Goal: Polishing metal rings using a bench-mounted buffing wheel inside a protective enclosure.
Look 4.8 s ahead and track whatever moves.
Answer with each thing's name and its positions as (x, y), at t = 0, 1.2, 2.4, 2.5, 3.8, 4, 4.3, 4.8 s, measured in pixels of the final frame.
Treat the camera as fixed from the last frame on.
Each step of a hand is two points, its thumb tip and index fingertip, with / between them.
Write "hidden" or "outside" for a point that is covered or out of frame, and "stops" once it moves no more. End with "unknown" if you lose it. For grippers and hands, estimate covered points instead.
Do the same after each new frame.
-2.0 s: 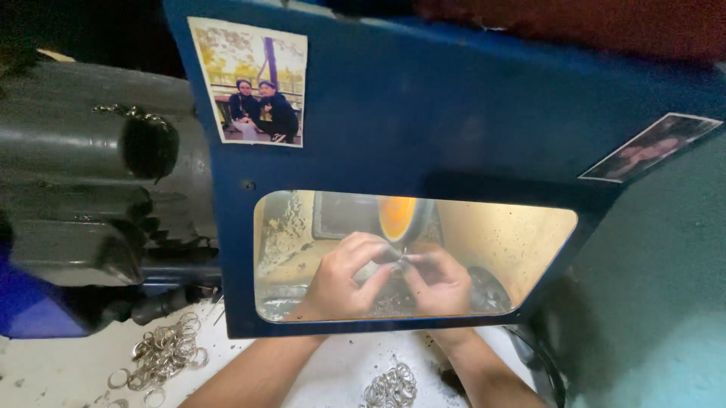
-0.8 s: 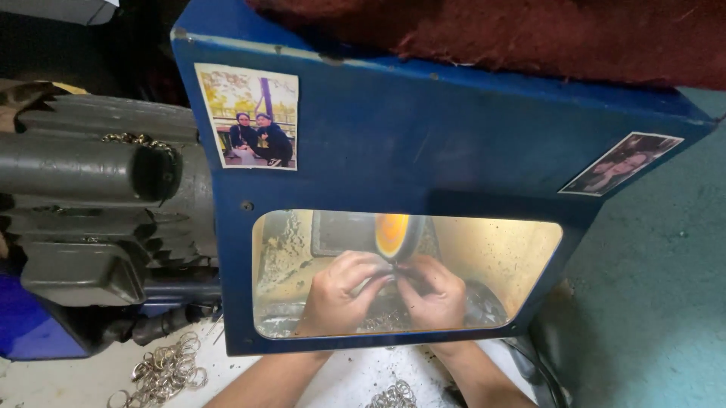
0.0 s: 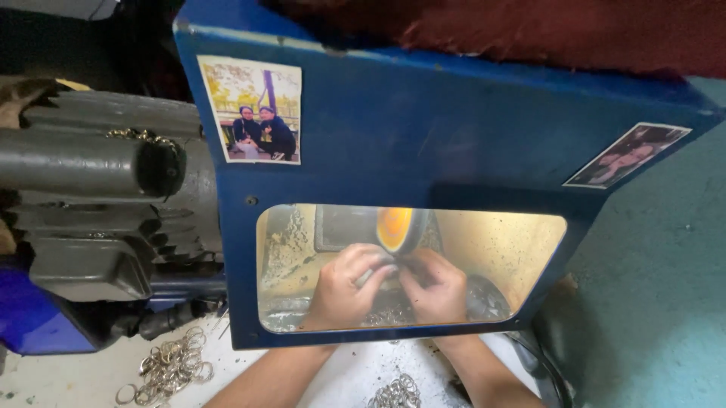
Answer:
right hand: (399, 266)/(398, 258) (390, 279)/(384, 271) (402, 267)/(402, 258) (402, 266)/(402, 258) (403, 267)/(433, 275) (402, 265)/(435, 274) (405, 264)/(437, 278) (407, 268)/(437, 279)

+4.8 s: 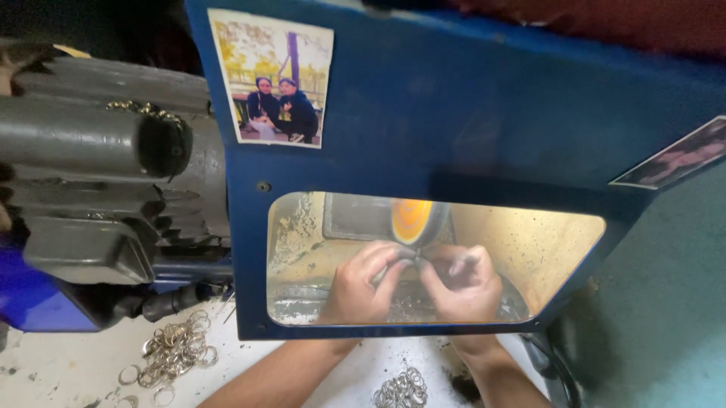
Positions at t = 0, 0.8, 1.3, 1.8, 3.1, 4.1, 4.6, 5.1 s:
single silver ring: (416, 257) (408, 265) (400, 245) (413, 263) (406, 254) hidden hidden hidden
left hand: (406, 259)/(412, 253) (403, 265)/(400, 260) (401, 248)/(396, 244) (408, 271)/(402, 263) (402, 251)/(410, 254) outside/(298, 397) unknown
right hand: (422, 261)/(453, 274) (413, 276)/(428, 263) (394, 247)/(392, 256) (412, 273)/(413, 261) (402, 260)/(406, 252) (409, 300)/(402, 293) (399, 281)/(391, 270) (397, 280)/(390, 267)

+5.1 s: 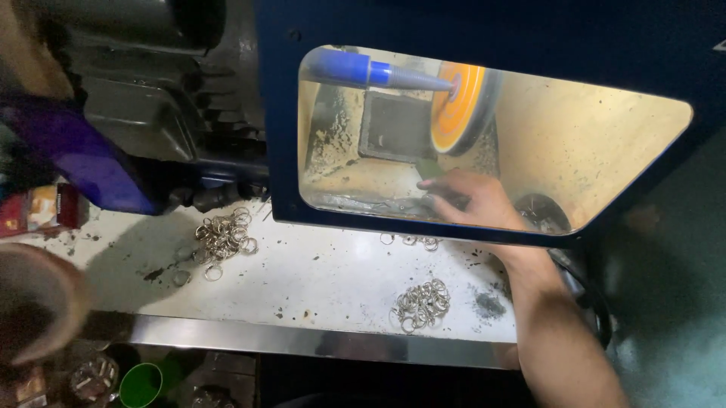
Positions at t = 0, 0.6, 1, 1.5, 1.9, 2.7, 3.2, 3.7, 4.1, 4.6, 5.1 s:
orange plastic cup: hidden (349, 253) (348, 252) (349, 182) (340, 177) (340, 250) (340, 250) (362, 250) (373, 244) (362, 240) (369, 243)
small bunch of shiny silver rings: (411, 240) (411, 240) (411, 240) (411, 240) (411, 240) hidden hidden hidden (375, 243) (364, 245) (364, 245)
right hand: (430, 197)/(423, 185) (401, 240)/(388, 215) (407, 240)/(397, 214) (426, 224)/(418, 212) (427, 220)/(420, 210) (398, 255)/(394, 230) (427, 248)/(392, 237) (423, 233)/(410, 223) (392, 236)/(381, 225) (437, 252)/(425, 225) (423, 236)/(419, 228)

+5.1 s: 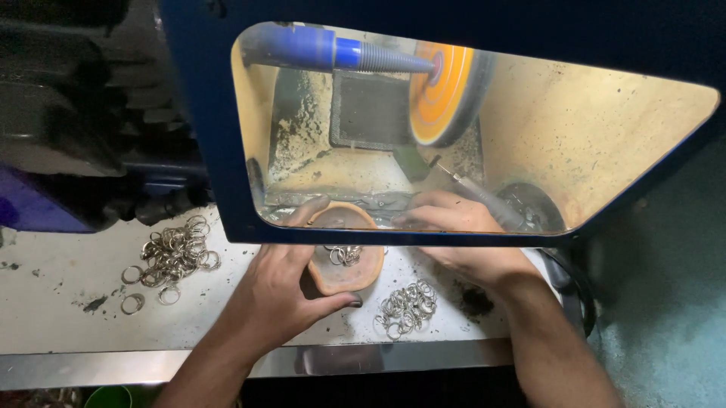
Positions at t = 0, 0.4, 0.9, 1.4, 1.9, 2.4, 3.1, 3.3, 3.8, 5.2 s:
left hand: (355, 307)/(334, 234) (357, 311)/(342, 227) (355, 312)/(341, 224) (356, 313)/(337, 225) (342, 312)/(327, 221) (342, 313)/(330, 222) (344, 315)/(335, 227) (344, 314)/(333, 226) (346, 316)/(336, 239) (342, 313)/(328, 215)
right hand: (404, 238)/(400, 228) (407, 241)/(391, 228) (411, 243)/(408, 238) (393, 239)/(391, 229) (409, 248)/(398, 220) (400, 242)/(396, 240) (421, 249)/(421, 242) (421, 247)/(424, 247) (409, 243)/(410, 222) (408, 252)/(409, 249)

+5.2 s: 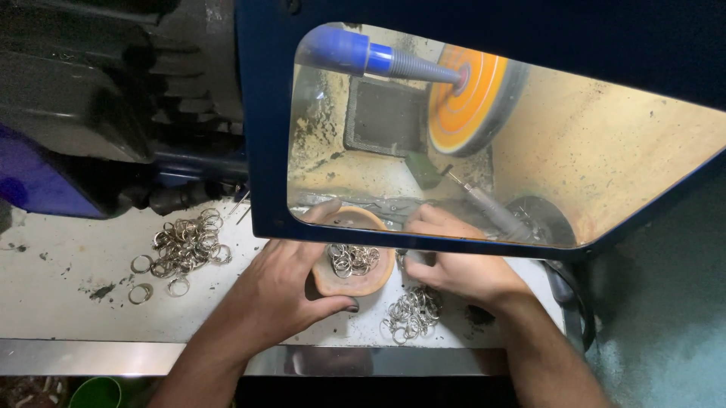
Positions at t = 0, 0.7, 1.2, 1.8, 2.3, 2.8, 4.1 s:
orange plastic cup: (354, 254) (354, 251) (355, 247) (411, 246) (411, 242) (411, 246) (266, 320)
large bunch of dull metal rings: (186, 245) (186, 245) (186, 245) (186, 245) (219, 257) (225, 274) (331, 259)
small bunch of shiny silver rings: (354, 260) (354, 258) (344, 249) (407, 253) (407, 252) (413, 255) (271, 313)
left hand: (351, 313)/(345, 215) (353, 306)/(343, 212) (348, 294)/(328, 232) (287, 307)/(262, 236) (234, 310)/(231, 242) (237, 303)/(234, 255) (226, 320)/(237, 283)
right hand: (418, 257)/(420, 254) (387, 249)/(371, 241) (405, 226)/(399, 216) (428, 233)/(416, 204) (430, 229)/(419, 202) (433, 225)/(424, 198) (363, 293)/(350, 246)

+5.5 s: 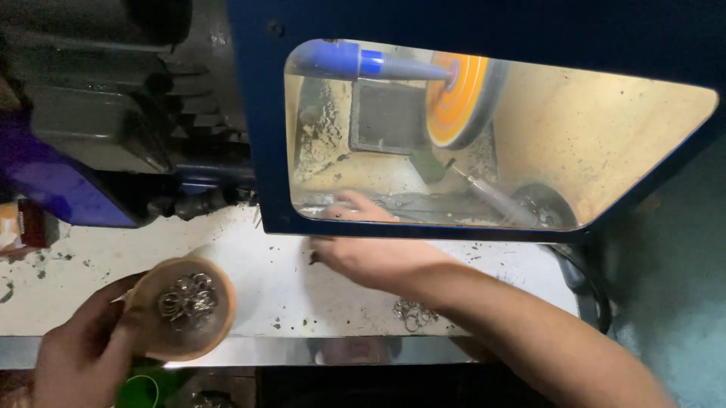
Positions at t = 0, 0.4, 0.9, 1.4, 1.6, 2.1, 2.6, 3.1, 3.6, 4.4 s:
orange plastic cup: (180, 308) (309, 246) (300, 244) (320, 239) (327, 239) (330, 236) (324, 237) (324, 233) (315, 230) (336, 240)
large bunch of dull metal rings: hidden (394, 263) (381, 249) (392, 249) (385, 247) (401, 246) (381, 242) (384, 235) (386, 229) (388, 224)
small bunch of shiny silver rings: (187, 299) (306, 247) (299, 244) (316, 243) (323, 242) (330, 236) (324, 236) (324, 241) (315, 234) (332, 245)
left hand: (138, 314)/(147, 283) (270, 232)/(264, 241) (262, 230)/(276, 212) (292, 224)/(283, 223) (318, 209)/(307, 204) (322, 207)/(319, 205) (313, 205)/(317, 207) (307, 206)/(315, 215) (290, 211)/(295, 218) (317, 213)/(317, 206)
right hand: (329, 247)/(319, 253) (373, 285)/(362, 234) (369, 260)/(364, 230) (398, 253)/(384, 231) (398, 243)/(376, 215) (398, 226)/(387, 221) (363, 227)/(361, 215) (354, 235)/(333, 232) (421, 249)/(414, 210) (412, 235)/(407, 221)

